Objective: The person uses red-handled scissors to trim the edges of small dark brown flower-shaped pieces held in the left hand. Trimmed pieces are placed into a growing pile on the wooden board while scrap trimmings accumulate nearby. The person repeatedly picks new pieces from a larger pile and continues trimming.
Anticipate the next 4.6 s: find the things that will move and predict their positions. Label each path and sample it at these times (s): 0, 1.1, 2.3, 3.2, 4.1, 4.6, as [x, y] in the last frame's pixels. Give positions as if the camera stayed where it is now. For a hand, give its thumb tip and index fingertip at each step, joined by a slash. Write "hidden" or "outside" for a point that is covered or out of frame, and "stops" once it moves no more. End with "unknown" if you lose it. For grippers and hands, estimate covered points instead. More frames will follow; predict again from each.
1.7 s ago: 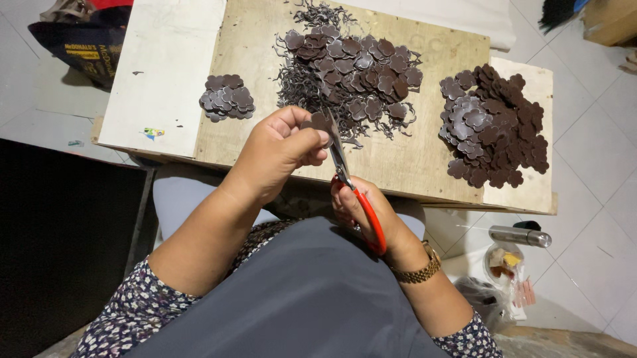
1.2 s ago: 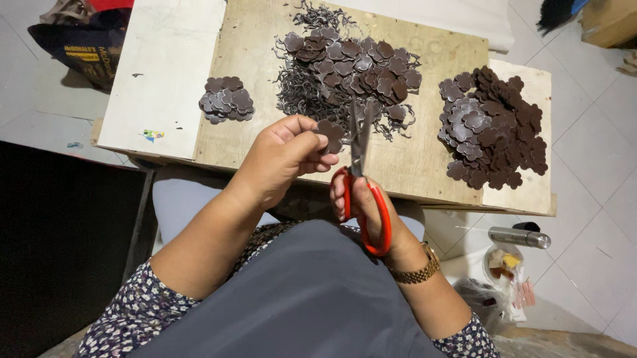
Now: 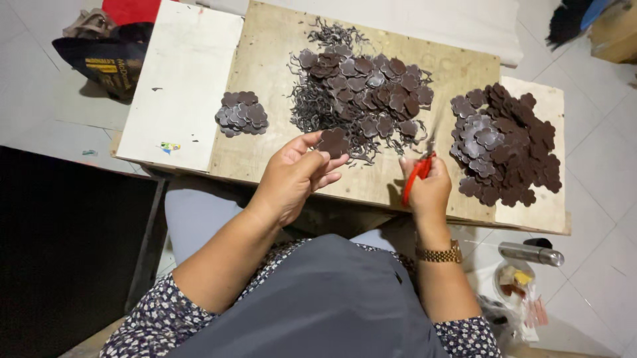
red-handled scissors: [426, 159] [410, 153] [406, 154] [429, 136] [373, 176] [372, 175]
dark brown flower-shaped piece: hidden hidden [368, 116] [372, 142] [356, 123] [359, 126]
left hand: [323, 155]/[329, 137] [280, 134]/[235, 95] [362, 112]/[367, 105] [359, 143]/[359, 134] [351, 128]/[341, 129] [356, 132]/[343, 134]
right hand: [403, 159]/[414, 161] [400, 159]/[416, 156] [395, 159]/[412, 156] [379, 150]/[398, 145] [361, 188]/[346, 182] [363, 181]/[346, 185]

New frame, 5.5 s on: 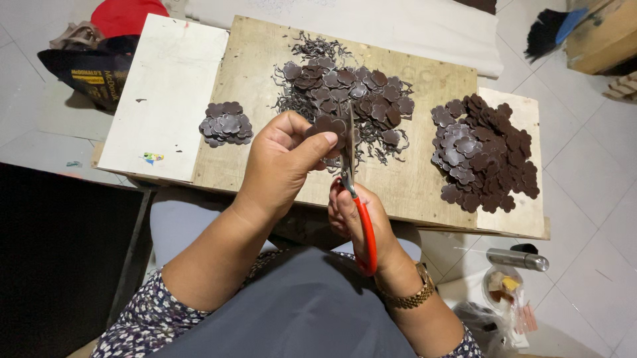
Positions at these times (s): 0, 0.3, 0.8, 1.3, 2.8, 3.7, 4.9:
dark brown flower-shaped piece: [327, 132] [324, 132] [326, 137] [327, 137] [322, 142] [332, 150] [344, 157]
left hand: [328, 137]/[316, 137] [327, 135]/[314, 136] [328, 140]/[317, 137] [331, 141]/[317, 140] [324, 150]/[314, 131] [334, 154]/[329, 150] [340, 157]/[340, 160]
right hand: [344, 192]/[334, 207] [341, 195]/[336, 211] [348, 199]/[330, 215] [346, 194]/[334, 214] [341, 201]/[335, 216] [346, 211]/[329, 218] [360, 205]/[329, 212]

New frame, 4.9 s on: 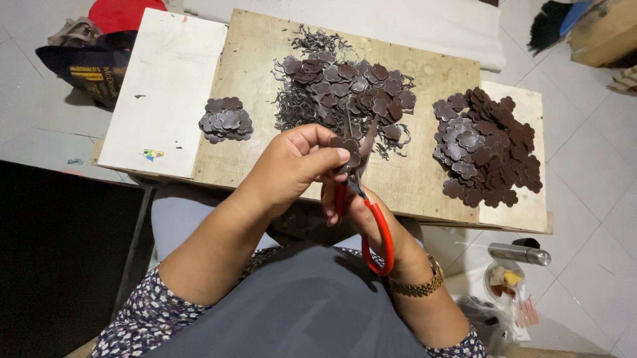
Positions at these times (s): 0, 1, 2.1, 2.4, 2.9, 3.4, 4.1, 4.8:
dark brown flower-shaped piece: [344, 152] [342, 151] [327, 144] [322, 141] [321, 140] [320, 138] stops
left hand: [341, 152]/[341, 155] [340, 149]/[334, 151] [328, 139]/[322, 144] [326, 136]/[321, 141] [328, 141]/[320, 143] [328, 139]/[321, 141] [327, 143]/[321, 131] [323, 140]/[316, 127]
right hand: [361, 201]/[330, 208] [353, 188]/[339, 205] [345, 194]/[343, 215] [342, 196]/[344, 217] [348, 195]/[336, 216] [346, 196]/[341, 216] [344, 199]/[338, 218] [343, 201]/[341, 219]

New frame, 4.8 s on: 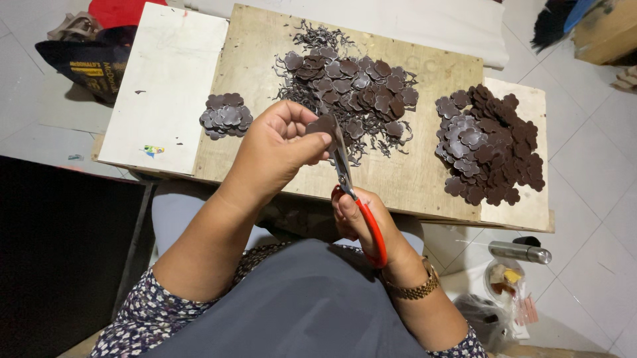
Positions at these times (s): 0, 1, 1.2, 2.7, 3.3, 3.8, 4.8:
dark brown flower-shaped piece: [321, 130] [326, 135] [334, 144] [343, 158] [338, 151] [328, 150] [320, 152]
left hand: [325, 136]/[317, 124] [330, 141]/[319, 126] [336, 148]/[328, 138] [341, 155]/[339, 154] [337, 151]/[333, 150] [333, 142]/[331, 145] [328, 150]/[325, 154]
right hand: [344, 198]/[342, 217] [345, 196]/[340, 216] [350, 200]/[331, 210] [354, 196]/[332, 202] [352, 193]/[342, 213] [348, 196]/[342, 216] [346, 204]/[342, 220]

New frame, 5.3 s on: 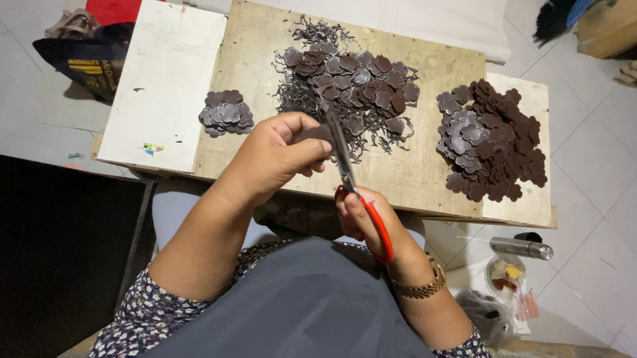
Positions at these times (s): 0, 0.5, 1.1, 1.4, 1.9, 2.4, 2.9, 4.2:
dark brown flower-shaped piece: [315, 139] [325, 139] [325, 143] [324, 142] [323, 142] [336, 151] [341, 157] [336, 148]
left hand: [325, 143]/[325, 142] [329, 146]/[333, 136] [331, 150]/[319, 135] [330, 151]/[316, 132] [328, 149]/[315, 134] [338, 156]/[332, 148] [339, 155]/[336, 154] [334, 145]/[330, 144]
right hand: [349, 195]/[345, 217] [347, 197]/[332, 211] [345, 204]/[334, 215] [346, 203]/[336, 215] [343, 203]/[336, 214] [350, 207]/[327, 203] [349, 202]/[327, 201] [354, 192]/[345, 216]

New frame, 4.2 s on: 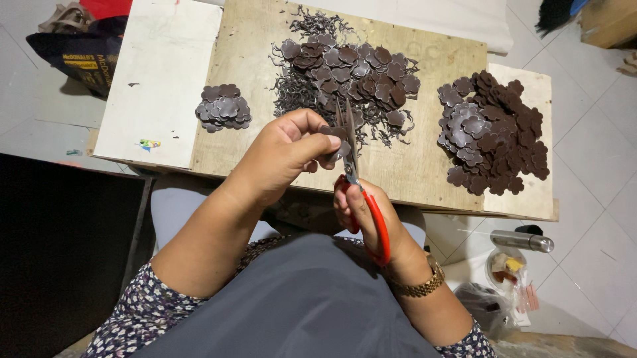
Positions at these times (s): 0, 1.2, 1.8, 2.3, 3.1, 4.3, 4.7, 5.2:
dark brown flower-shaped piece: [334, 142] [319, 135] [317, 126] [325, 133] [327, 131] [338, 144] stops
left hand: [333, 139]/[328, 138] [322, 128]/[318, 131] [317, 128]/[320, 126] [329, 140]/[320, 125] [331, 140]/[318, 126] [339, 152]/[334, 149] stops
right hand: [353, 187]/[345, 211] [345, 190]/[343, 215] [349, 185]/[338, 201] [343, 199]/[332, 210] [348, 192]/[337, 213] [354, 201]/[333, 205] [357, 198]/[334, 207] [359, 195]/[338, 208]

